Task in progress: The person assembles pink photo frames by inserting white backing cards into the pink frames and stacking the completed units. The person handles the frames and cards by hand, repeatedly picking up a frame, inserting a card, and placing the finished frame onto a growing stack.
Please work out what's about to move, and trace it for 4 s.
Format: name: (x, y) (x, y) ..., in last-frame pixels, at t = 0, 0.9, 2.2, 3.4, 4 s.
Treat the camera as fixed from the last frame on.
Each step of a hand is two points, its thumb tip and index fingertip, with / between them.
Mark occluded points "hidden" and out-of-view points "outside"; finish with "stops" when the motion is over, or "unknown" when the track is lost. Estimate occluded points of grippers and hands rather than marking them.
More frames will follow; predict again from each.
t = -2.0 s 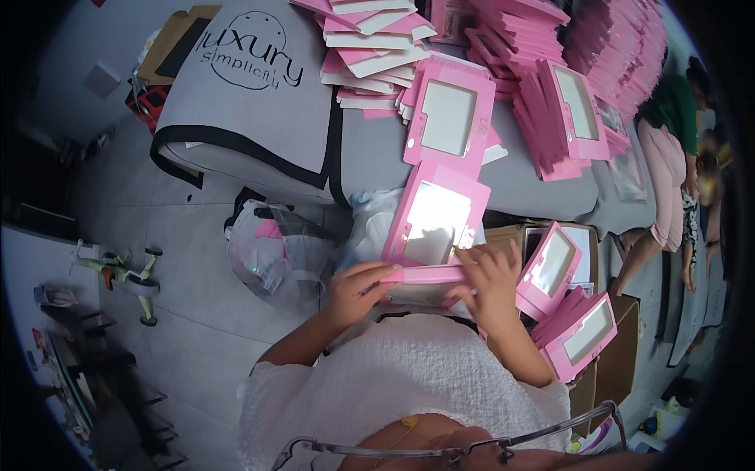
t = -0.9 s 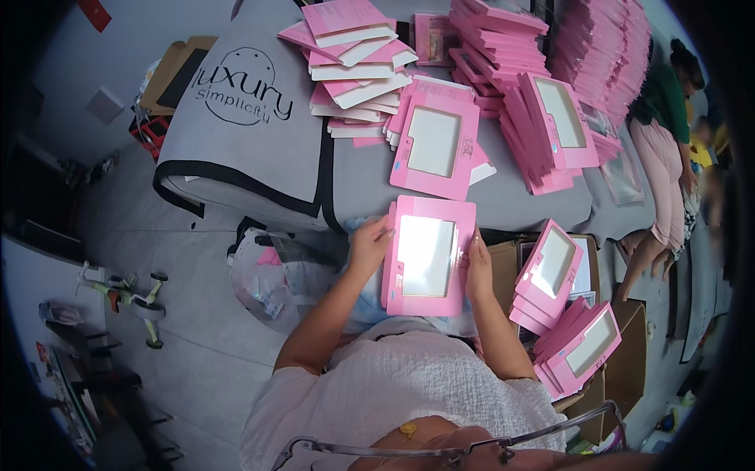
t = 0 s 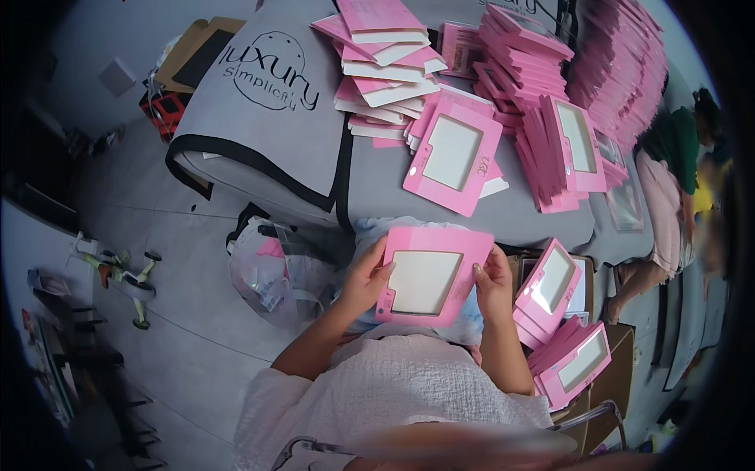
pink window box: (429, 280) (412, 304) (420, 313) (429, 310) (427, 319)
left hand: (393, 265)/(389, 237) (400, 304)/(396, 273) (424, 311)/(408, 295) (416, 310)/(387, 303) (415, 311)/(401, 296)
right hand: (473, 266)/(479, 242) (411, 269)/(403, 260) (441, 309)/(442, 277) (468, 291)/(467, 290) (444, 310)/(449, 293)

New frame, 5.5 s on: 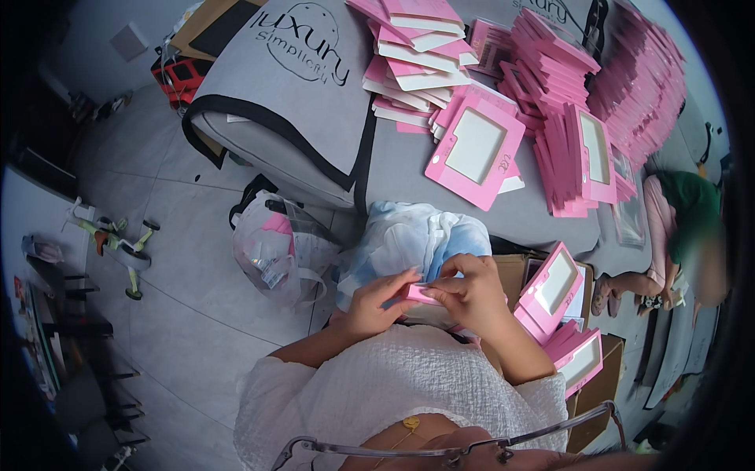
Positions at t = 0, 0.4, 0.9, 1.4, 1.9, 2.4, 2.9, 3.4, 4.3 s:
pink window box: (427, 306) (438, 306) (440, 304) (471, 284) (565, 269) stops
pink window box: (475, 147) (475, 147) (475, 147) (475, 147) (475, 147) (478, 151) (459, 232) (456, 246) (457, 257)
left hand: (415, 302)/(416, 279) (409, 300)/(414, 284) (408, 299)/(414, 286) (441, 250)/(451, 227) (456, 418)/(587, 395) (378, 355)/(530, 346) (420, 208)/(416, 185) (415, 227)/(416, 211) (431, 261)/(436, 226)
right hand: (433, 295)/(433, 288) (470, 300)/(467, 292) (482, 282)/(480, 279) (504, 264)/(497, 236) (544, 231)/(545, 220) (499, 162)/(518, 158) (479, 249)/(506, 213) (490, 236)/(486, 233) (443, 225)/(441, 206)

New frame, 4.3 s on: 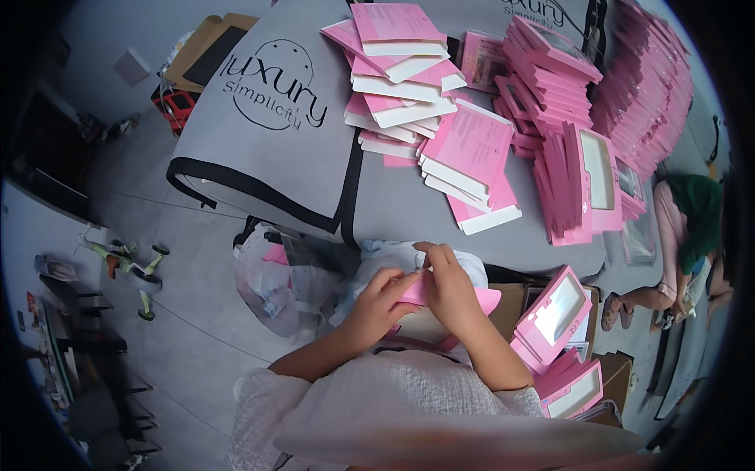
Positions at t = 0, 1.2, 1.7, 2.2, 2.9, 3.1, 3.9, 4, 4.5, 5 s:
pink window box: (427, 316) (440, 327) (435, 328) (423, 326) (418, 320) (416, 323) (419, 332) (419, 333) (425, 334) (508, 317)
left hand: (412, 307)/(416, 273) (437, 320)/(442, 291) (427, 321)/(414, 308) (415, 318)/(399, 308) (403, 309)/(399, 295) (399, 311)/(399, 294) (397, 320)/(399, 304) (396, 320)/(399, 305) (394, 322)/(405, 307) (422, 217)/(426, 201)
right hand: (423, 272)/(421, 254) (457, 292)/(451, 276) (459, 327)/(461, 301) (442, 326)/(447, 310) (440, 312)/(438, 294) (431, 314)/(433, 297) (454, 321)/(459, 313) (467, 324)/(468, 318) (473, 309)/(477, 307) (541, 288)/(536, 273)

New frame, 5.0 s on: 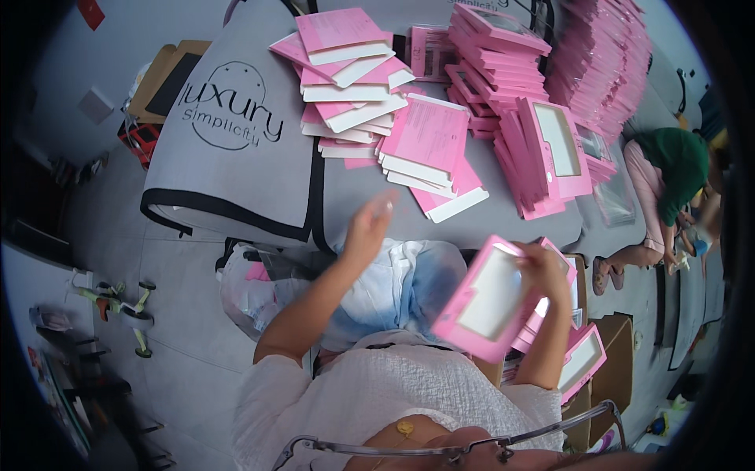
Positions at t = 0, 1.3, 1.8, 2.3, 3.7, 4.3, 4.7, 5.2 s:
pink window box: (490, 297) (544, 292) stops
bunch of flat pink boxes: (426, 145) (438, 162) (397, 231) (410, 276) (425, 234) (396, 287) (408, 260) (408, 272)
pink window box: hidden hidden (413, 238) (424, 277) (426, 237) (388, 283) (398, 262) (404, 288)
left hand: (390, 212)/(391, 197) (408, 173)/(403, 169) (381, 208)/(414, 209) (376, 242)/(404, 244) (388, 265)/(373, 234) (395, 233)/(406, 221) (371, 244)/(351, 220) (380, 286)/(358, 264)
right hand: (520, 264)/(513, 251) (456, 163)/(464, 165) (434, 279)/(440, 219) (446, 265)/(443, 253) (435, 269)/(433, 252) (437, 262)/(456, 233) (435, 241)/(452, 224) (435, 292)/(452, 266)

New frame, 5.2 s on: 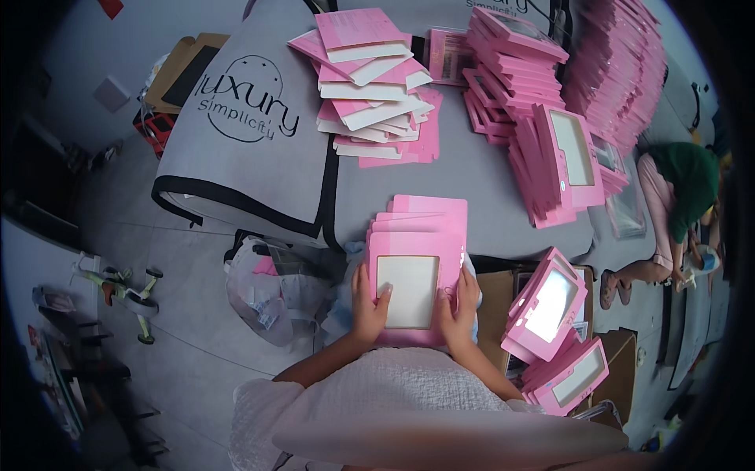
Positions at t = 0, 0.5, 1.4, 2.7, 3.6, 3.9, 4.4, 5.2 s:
bunch of flat pink boxes: (415, 273) (399, 260) stops
pink window box: (410, 290) (418, 291) (414, 295) (419, 322) (419, 327) (421, 329) (415, 323) (409, 330)
left hand: (387, 287)/(366, 263) (376, 282)/(382, 269) (375, 265)/(375, 249) (400, 318)/(401, 287) (420, 315)/(417, 291) (416, 319)/(395, 309) (394, 309)/(396, 299) (394, 321)/(394, 297)
right hand: (442, 295)/(460, 269) (473, 264)/(478, 235) (464, 261)/(462, 252) (452, 279)/(453, 276) (438, 308)/(441, 278) (450, 326)/(457, 305) (415, 312)/(411, 288) (402, 313)/(405, 303)

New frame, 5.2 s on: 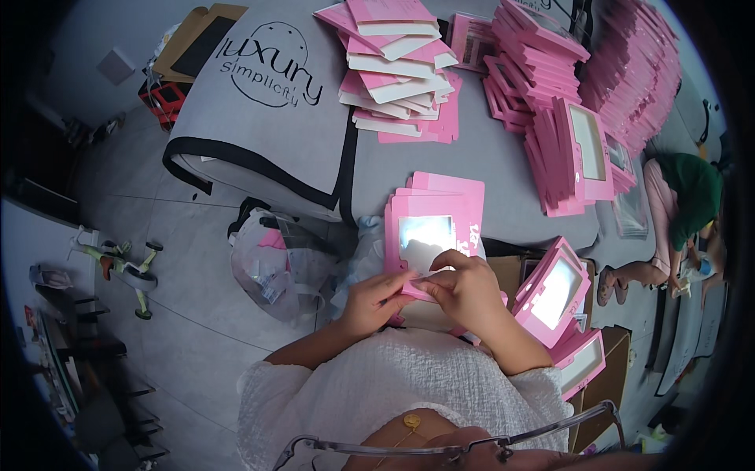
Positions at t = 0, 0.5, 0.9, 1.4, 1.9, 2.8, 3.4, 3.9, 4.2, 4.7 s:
pink window box: (428, 306) (434, 307) (435, 305) (475, 212) (492, 156) stops
pink window box: (431, 241) (431, 241) (431, 241) (431, 241) (435, 256) (442, 270) (432, 285) (427, 300) (429, 301) (439, 309)
left hand: (412, 297)/(413, 272) (402, 292)/(406, 276) (403, 291)/(407, 277) (387, 208)/(377, 189) (401, 245)/(386, 223) (394, 250)/(392, 221) (393, 261)/(390, 249) (404, 281)/(400, 250) (410, 291)/(412, 260) (422, 303)/(425, 277)
right hand: (422, 288)/(425, 278) (487, 300)/(490, 299) (481, 278)/(485, 264) (500, 229)/(504, 212) (463, 245)/(468, 231) (479, 244)/(486, 215) (474, 248)/(473, 242) (418, 254)/(413, 251) (438, 258)/(435, 253) (437, 268)/(433, 251)

